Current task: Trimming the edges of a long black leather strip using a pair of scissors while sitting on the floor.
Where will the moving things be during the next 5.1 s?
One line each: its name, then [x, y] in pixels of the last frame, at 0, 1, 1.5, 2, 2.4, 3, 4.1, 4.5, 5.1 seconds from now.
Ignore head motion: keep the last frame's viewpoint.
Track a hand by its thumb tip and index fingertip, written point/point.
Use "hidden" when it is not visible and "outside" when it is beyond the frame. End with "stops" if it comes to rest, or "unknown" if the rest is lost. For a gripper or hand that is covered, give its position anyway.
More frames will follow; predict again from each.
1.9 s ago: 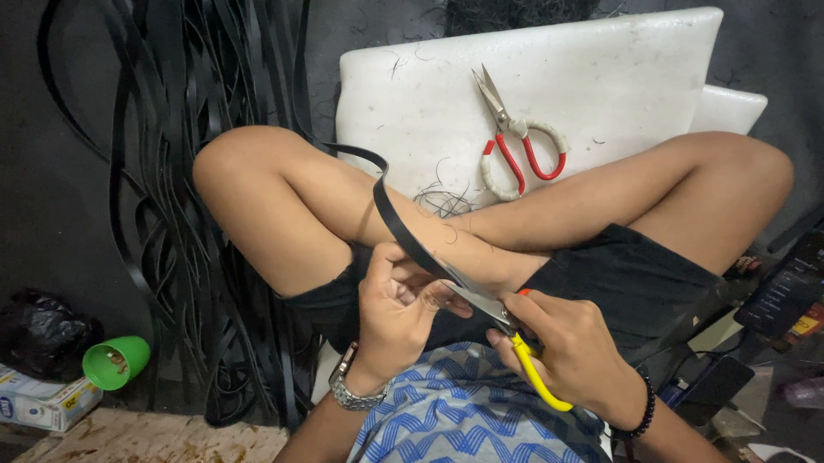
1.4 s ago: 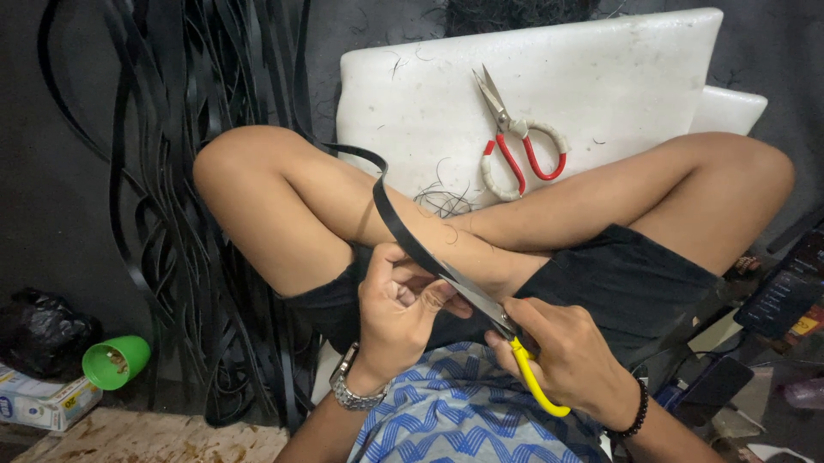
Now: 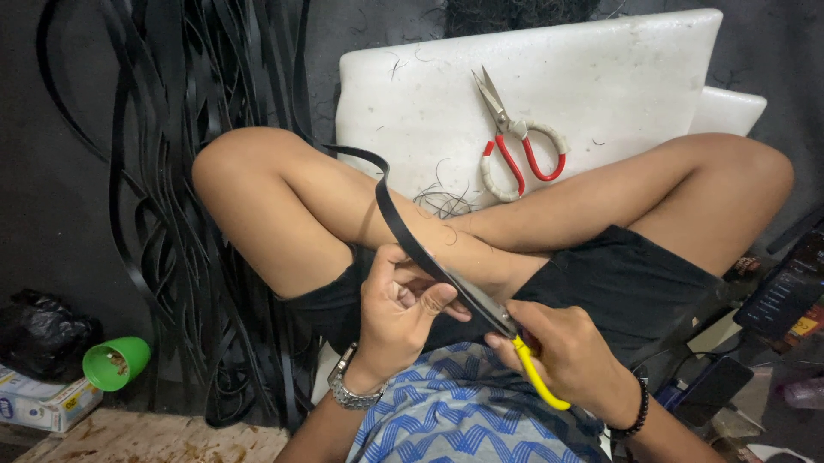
left hand: [452, 292]/[430, 261] [437, 281]/[424, 262] [444, 287]/[430, 268] [445, 287]/[429, 264] [445, 289]/[431, 262] [446, 291]/[431, 262] [457, 300]/[447, 266] [460, 303]/[452, 264] [428, 276]/[422, 269]
right hand: [492, 343]/[503, 334] [492, 340]/[490, 304] [496, 338]/[496, 315] [494, 333]/[499, 320] stops

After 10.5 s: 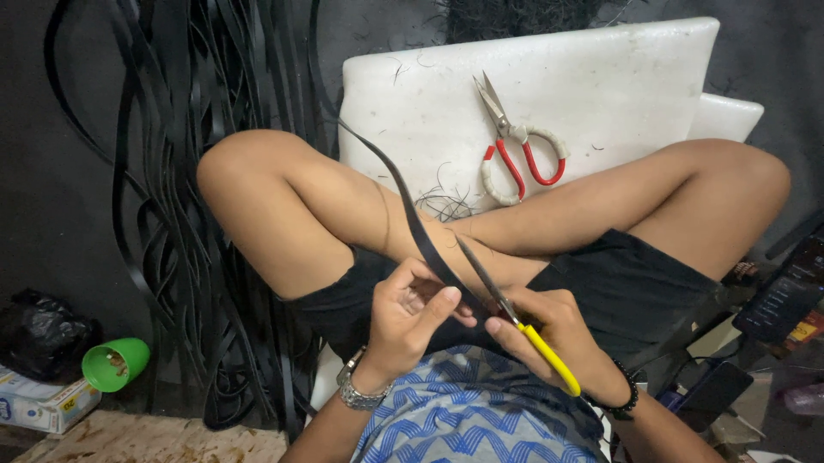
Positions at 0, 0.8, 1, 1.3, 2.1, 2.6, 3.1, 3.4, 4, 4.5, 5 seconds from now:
long black leather strip: [412, 216] [387, 212] [390, 212] [390, 212] [398, 213] [403, 213] [400, 211] [401, 213] [385, 210] [392, 211] [392, 212]
left hand: [453, 298]/[448, 287] [440, 279]/[430, 266] [437, 279]/[430, 266] [437, 280]/[430, 267] [439, 283]/[434, 270] [442, 285]/[437, 271] [439, 285]/[435, 272] [437, 286]/[436, 267] [418, 273]/[420, 261] [428, 277]/[429, 267] [431, 278]/[430, 264]
right hand: [491, 326]/[496, 327] [495, 325]/[503, 315] [495, 327]/[504, 319] [494, 324]/[500, 315] [492, 325]/[504, 326] [495, 326]/[504, 317] [492, 324]/[506, 324] [496, 324]/[500, 314] [493, 338]/[498, 307] [492, 327]/[502, 320] [491, 327]/[504, 322]

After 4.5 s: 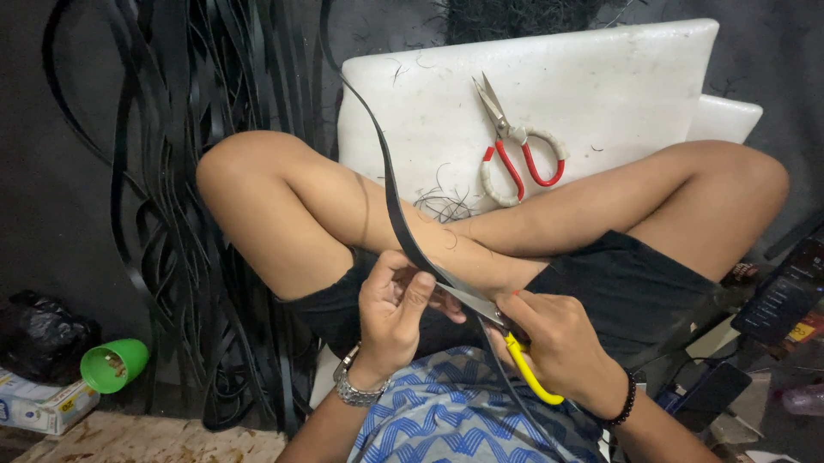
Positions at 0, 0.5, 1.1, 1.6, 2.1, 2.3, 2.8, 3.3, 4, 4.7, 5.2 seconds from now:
yellow-handled scissors: [503, 328] [504, 328] [505, 328] [503, 325] [500, 325] [499, 324] [497, 321] [494, 320] stops
left hand: [429, 280]/[430, 269] [433, 280]/[432, 266] [431, 281]/[431, 269] [431, 285]/[439, 264] [431, 275]/[430, 264] [430, 275]/[429, 266] [437, 280]/[436, 266] [443, 284]/[444, 270] [434, 281]/[433, 269] [436, 280]/[434, 270] [446, 286]/[444, 279]
right hand: [493, 330]/[504, 322] [492, 329]/[506, 325] [490, 330]/[506, 328] [493, 329]/[503, 321] [492, 328]/[499, 317] [491, 326]/[501, 320] [487, 324]/[497, 314] [489, 321]/[497, 314] [487, 319]/[493, 307] [487, 319]/[493, 314] [485, 319]/[491, 303]

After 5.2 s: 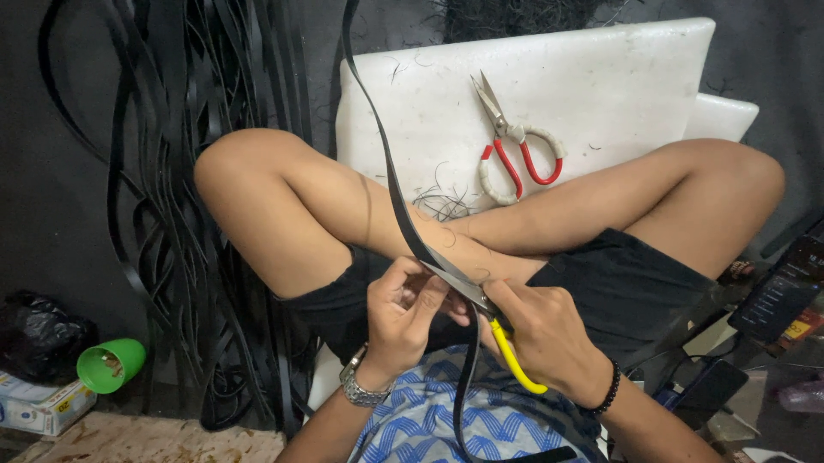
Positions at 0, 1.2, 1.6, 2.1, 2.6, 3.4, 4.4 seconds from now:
yellow-handled scissors: [489, 315] [488, 314] [490, 317] [490, 314] [493, 315] [505, 316] [528, 329]
long black leather strip: [400, 213] [397, 214] [400, 214] [394, 214] [401, 214] [389, 214] [430, 222]
left hand: [445, 284]/[443, 277] [435, 279]/[434, 267] [436, 279]/[437, 267] [431, 278]/[428, 267] [435, 278]/[434, 267] [431, 265]/[424, 249] [449, 285]/[453, 268]
right hand: [484, 318]/[490, 302] [483, 318]/[485, 291] [486, 316]/[494, 308] [486, 317]/[485, 292] [487, 314]/[495, 309] [479, 329]/[482, 326] [503, 335]/[506, 333]

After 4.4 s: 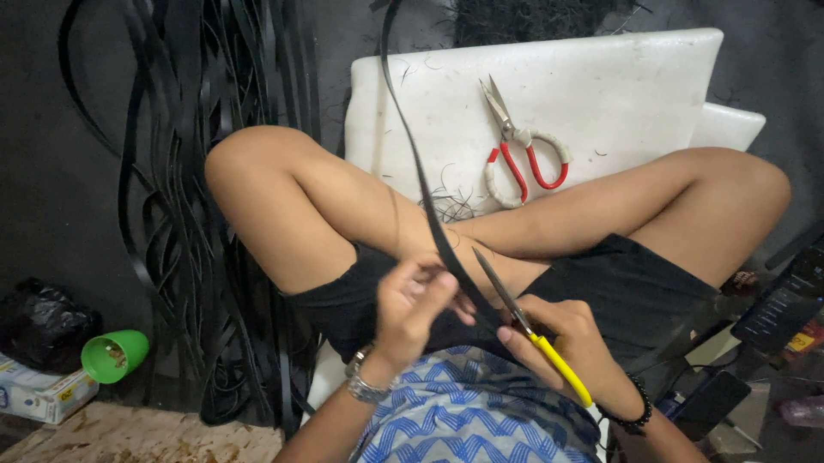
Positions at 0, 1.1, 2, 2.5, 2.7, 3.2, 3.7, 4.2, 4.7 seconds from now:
yellow-handled scissors: [528, 329] [503, 322] [501, 320] [499, 324] [497, 321] stops
long black leather strip: [433, 221] [400, 213] [415, 212] [398, 213] [396, 213] [398, 213] [411, 212] stops
left hand: [451, 284]/[455, 267] [437, 272]/[431, 260] [451, 285]/[446, 271] [427, 264]/[428, 252] [429, 268]/[428, 253] [432, 268]/[431, 254] [442, 276]/[442, 263] [442, 276]/[444, 264] [452, 284]/[454, 273]
right hand: [503, 335]/[507, 333] [493, 321]/[498, 314] [497, 322]/[501, 308] [489, 324]/[491, 306] [489, 321]/[490, 300] [486, 319]/[495, 314] [489, 320]/[491, 298] [488, 318]/[496, 316] [488, 316]/[496, 314]

